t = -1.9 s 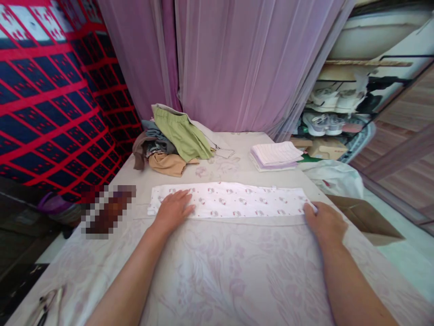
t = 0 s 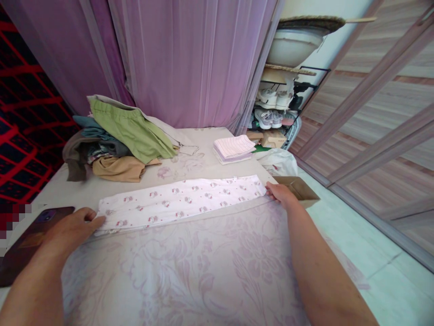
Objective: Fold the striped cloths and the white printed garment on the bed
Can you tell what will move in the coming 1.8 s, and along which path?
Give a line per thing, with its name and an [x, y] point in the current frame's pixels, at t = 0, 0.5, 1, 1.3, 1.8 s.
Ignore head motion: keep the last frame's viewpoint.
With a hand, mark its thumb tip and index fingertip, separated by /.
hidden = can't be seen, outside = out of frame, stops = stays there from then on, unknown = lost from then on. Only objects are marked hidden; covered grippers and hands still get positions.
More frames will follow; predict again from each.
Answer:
left hand: [103, 214]/[94, 223] [104, 213]/[97, 220] [101, 214]/[95, 218] [99, 214]/[92, 219] [106, 205]/[98, 203]

